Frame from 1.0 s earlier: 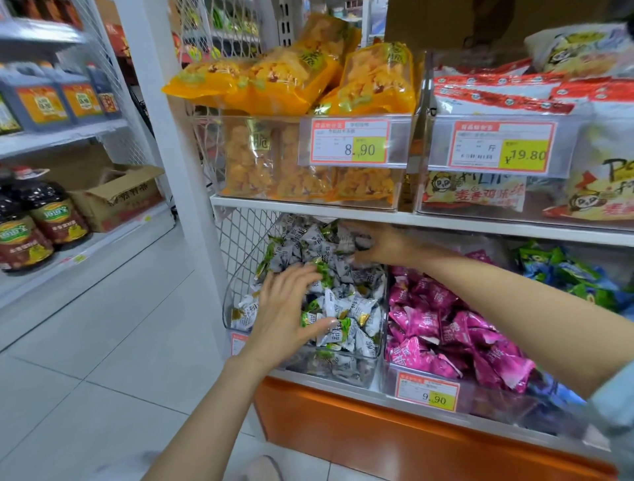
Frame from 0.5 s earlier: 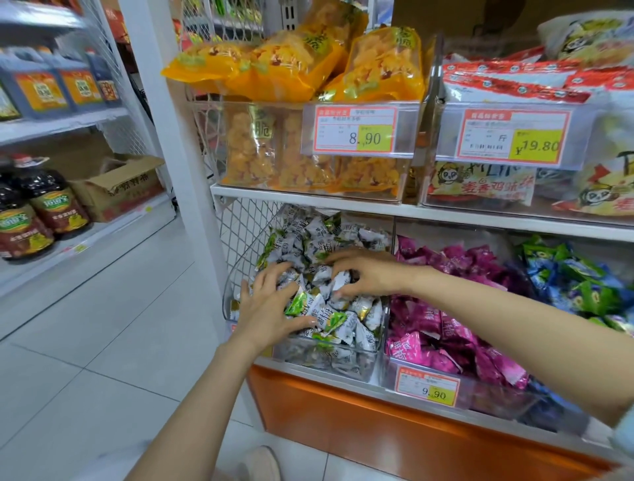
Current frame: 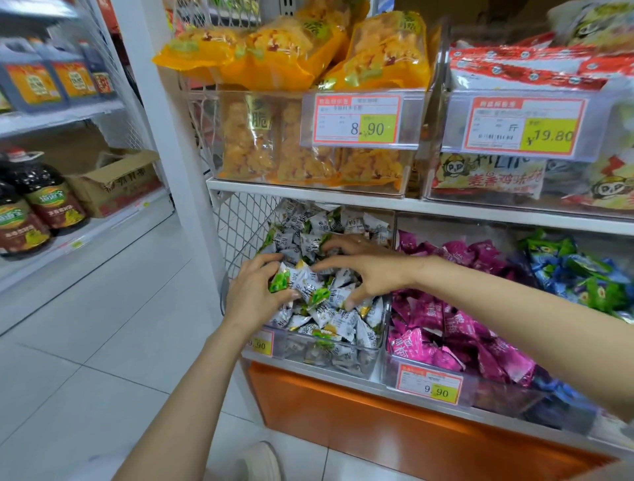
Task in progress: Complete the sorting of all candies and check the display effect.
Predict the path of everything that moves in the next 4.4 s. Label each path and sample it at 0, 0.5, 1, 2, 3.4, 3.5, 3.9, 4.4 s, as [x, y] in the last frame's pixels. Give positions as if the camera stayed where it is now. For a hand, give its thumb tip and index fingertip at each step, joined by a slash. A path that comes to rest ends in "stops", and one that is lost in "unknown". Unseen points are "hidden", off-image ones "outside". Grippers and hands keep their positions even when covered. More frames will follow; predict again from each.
silver and green candy packets: [298, 283] [301, 271] [294, 263] [311, 267] hidden hidden hidden hidden
left hand: [298, 289]/[284, 264] [300, 272]/[277, 249] [292, 268]/[273, 253] [314, 275]/[295, 254] [373, 339]/[353, 290] [370, 333]/[353, 290] [390, 324]/[381, 295] [395, 382]/[393, 340]
right hand: [341, 303]/[310, 264] [333, 295]/[312, 260] [336, 296]/[314, 253] [347, 239]/[355, 198] [415, 395]/[392, 353] [435, 406]/[410, 360] [484, 458]/[461, 410] outside/[632, 429]

